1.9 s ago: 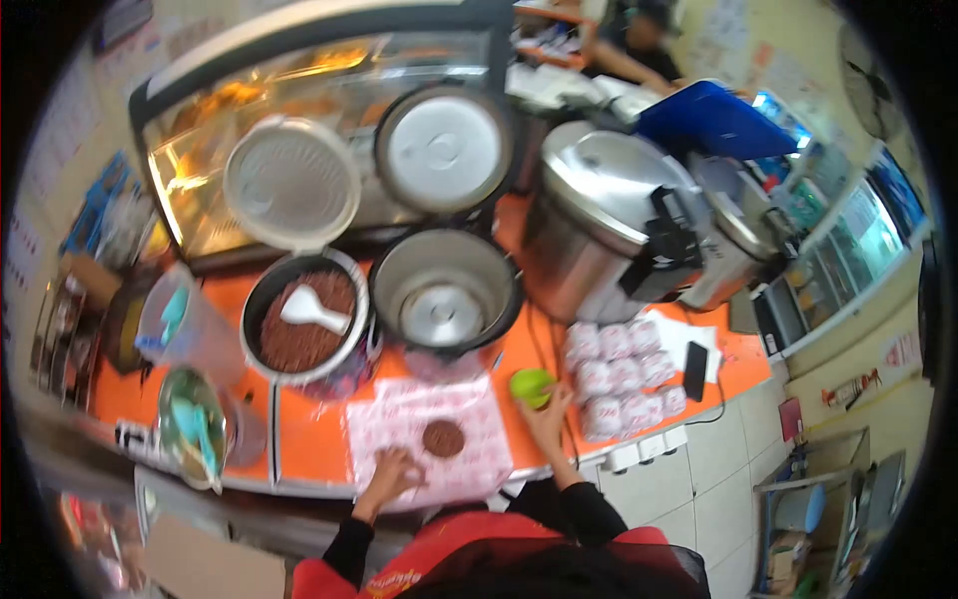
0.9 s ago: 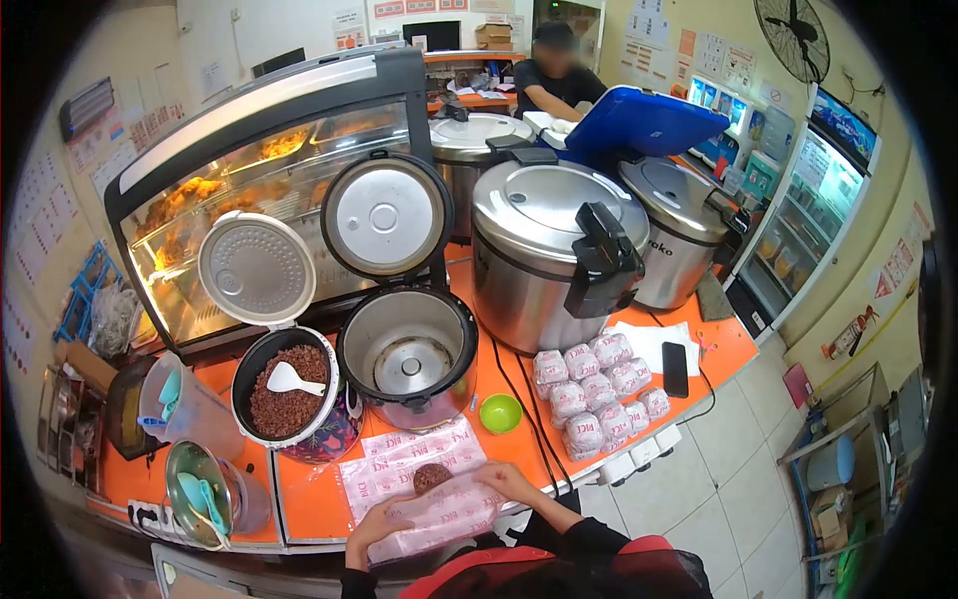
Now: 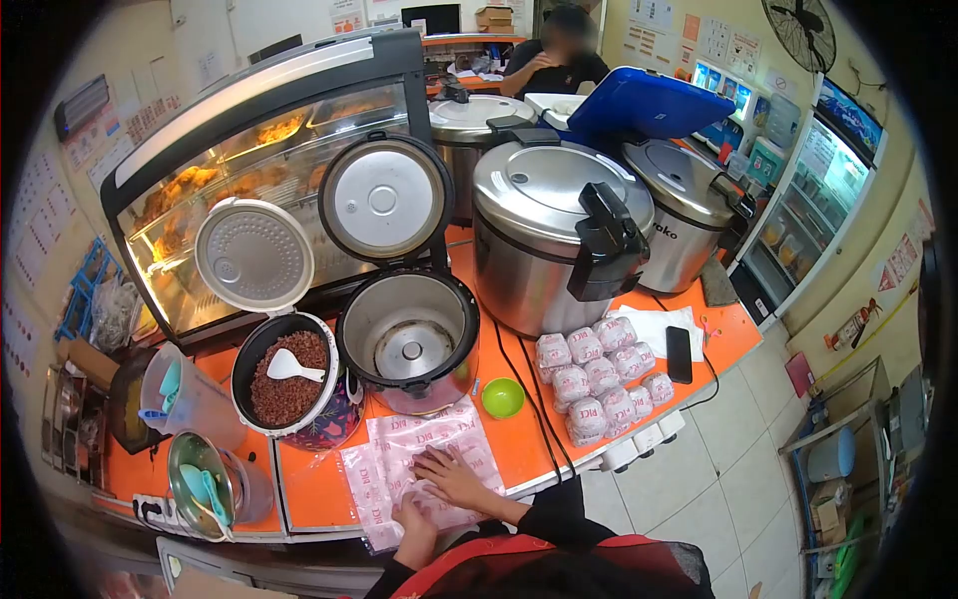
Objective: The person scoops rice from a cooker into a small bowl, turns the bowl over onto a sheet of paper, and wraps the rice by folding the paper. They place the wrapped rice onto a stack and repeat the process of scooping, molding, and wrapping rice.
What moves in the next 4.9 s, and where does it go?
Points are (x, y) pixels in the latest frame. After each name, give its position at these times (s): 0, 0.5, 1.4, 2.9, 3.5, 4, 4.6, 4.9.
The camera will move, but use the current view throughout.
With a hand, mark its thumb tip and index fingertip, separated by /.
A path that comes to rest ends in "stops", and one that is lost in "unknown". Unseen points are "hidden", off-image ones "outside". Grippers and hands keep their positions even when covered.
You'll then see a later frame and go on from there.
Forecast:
left hand: (414, 497)/(399, 497) (415, 528)/(400, 494) (412, 499)/(404, 501) (454, 505)/(451, 483) (411, 490)/(414, 480) (416, 491)/(415, 473) (427, 486)/(417, 463) (460, 491)/(430, 460)
right hand: (427, 490)/(416, 470) (485, 483)/(477, 470) (478, 458)/(473, 446) (461, 482)/(448, 474) (469, 484)/(464, 479) (474, 478)/(471, 466) (465, 472)/(455, 448) (461, 489)/(459, 453)

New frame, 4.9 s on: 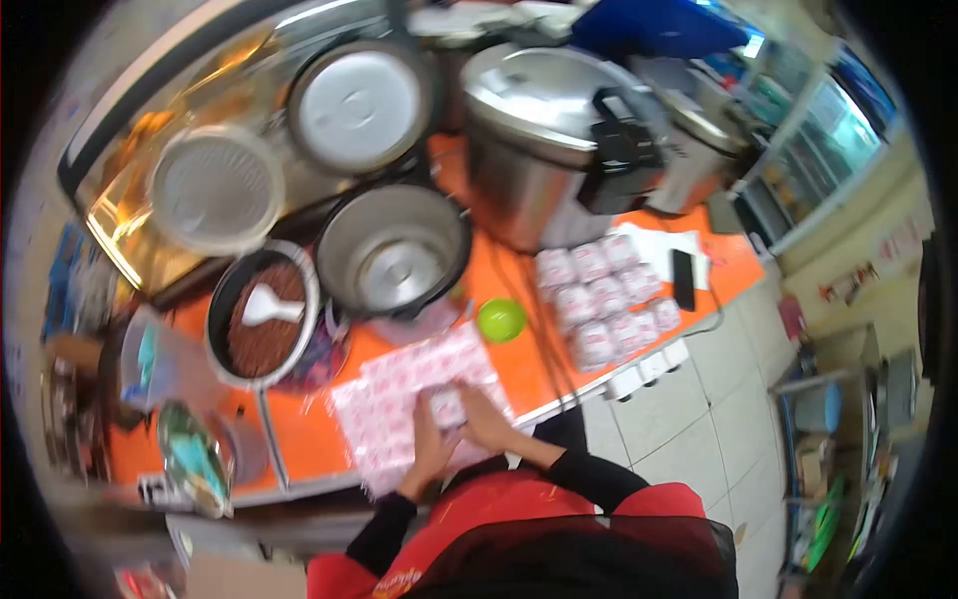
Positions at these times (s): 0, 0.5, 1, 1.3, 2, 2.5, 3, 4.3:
small green bowl: (501, 319) (501, 319) (501, 319) (501, 319) (501, 319) (500, 320) (421, 388) (318, 401)
rice portion with pink-printed paper wrapper: (446, 407) (502, 372) (656, 320) stops
left hand: (460, 429)/(425, 395) (517, 392)/(489, 357) (454, 421)/(437, 389) (445, 426)/(428, 393) unknown
right hand: (460, 424)/(457, 385) (506, 381)/(506, 350) (659, 315)/(673, 305) (649, 320)/(662, 306) (666, 311)/(683, 298) (502, 349)/(500, 334) (432, 425)/(413, 416) (268, 302)/(278, 297)

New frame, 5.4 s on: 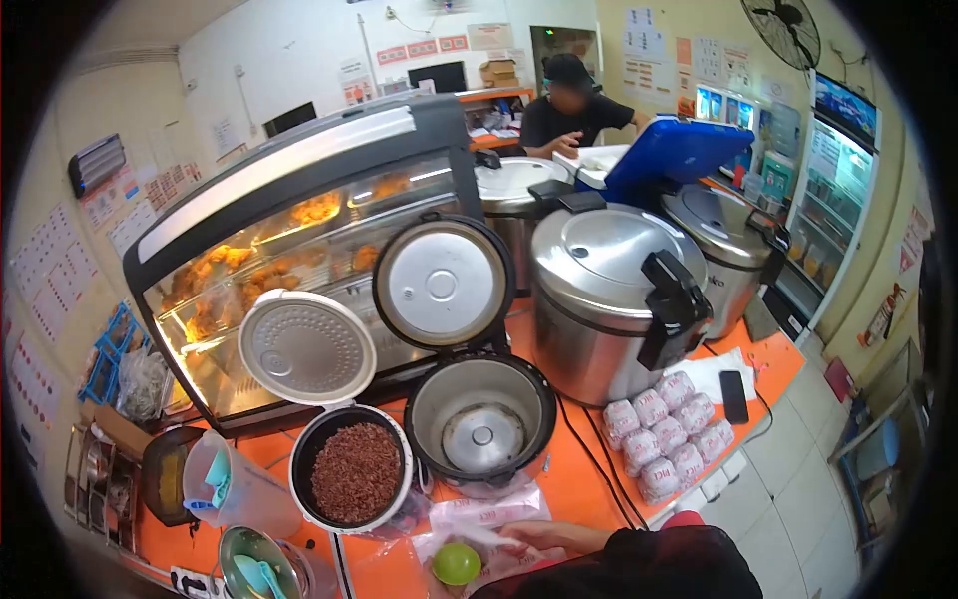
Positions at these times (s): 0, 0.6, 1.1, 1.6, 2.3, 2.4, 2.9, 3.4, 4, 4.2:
small green bowl: (457, 563) (454, 563) (454, 561) (416, 563) (396, 569) (395, 569) (395, 564) (391, 566) stops
white rice paddle: (486, 536) (509, 534) (503, 531) (366, 490) (362, 482) (362, 481) (363, 460) (365, 450) (382, 451) (379, 450)
left hand: (431, 553)/(459, 539) (424, 554)/(453, 536) (424, 553)/(453, 536) (374, 557)/(404, 527) (345, 566)/(363, 533) (346, 566)/(364, 532) (351, 561)/(370, 530) (346, 565)/(368, 534) stops
right hand: (499, 536)/(486, 546) (510, 529)/(511, 542) (507, 531)/(503, 540) (382, 484)/(369, 483) (375, 473)/(367, 475) (374, 471)/(365, 473) (363, 447)/(367, 449) (366, 434)/(371, 432) stops

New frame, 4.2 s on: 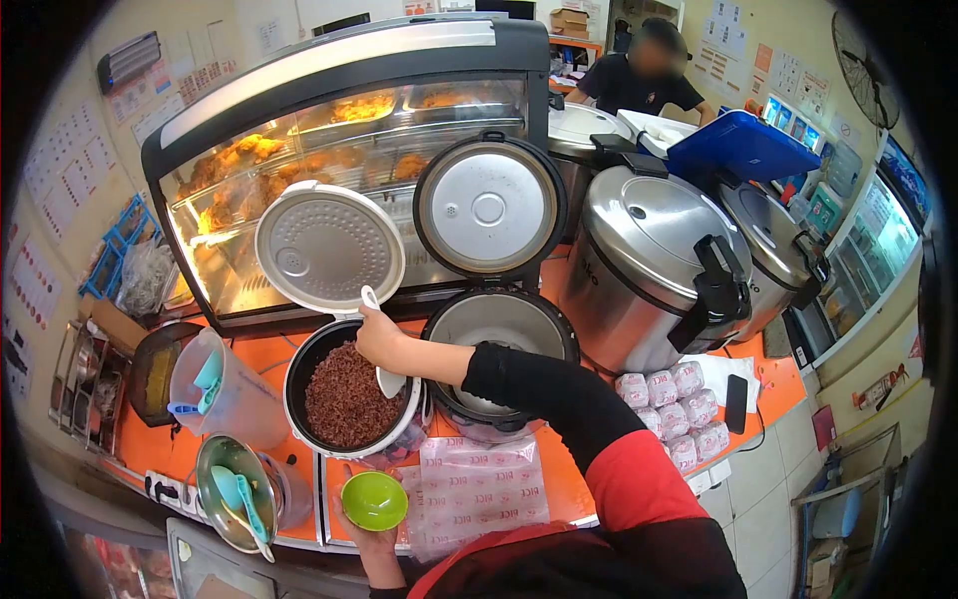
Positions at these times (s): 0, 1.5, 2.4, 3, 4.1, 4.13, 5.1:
small green bowl: (374, 500) (385, 487) (340, 397) (344, 394) (264, 445) (263, 446) (282, 428)
white rice paddle: (388, 373) (346, 391) (374, 379) (360, 402) (337, 403) (333, 403) (319, 361)
left hand: (327, 496)/(355, 465) (343, 493)/(354, 458) (355, 398)/(318, 377) (347, 372)/(319, 374) (241, 453)/(252, 426) (240, 455)/(251, 428) (262, 432)/(264, 414)
right hand: (376, 351)/(382, 348) (353, 397)/(356, 386) (390, 382)/(392, 373) (366, 421)/(371, 423) (342, 400)/(355, 391) (340, 401)/(351, 391) (338, 368)/(340, 361)

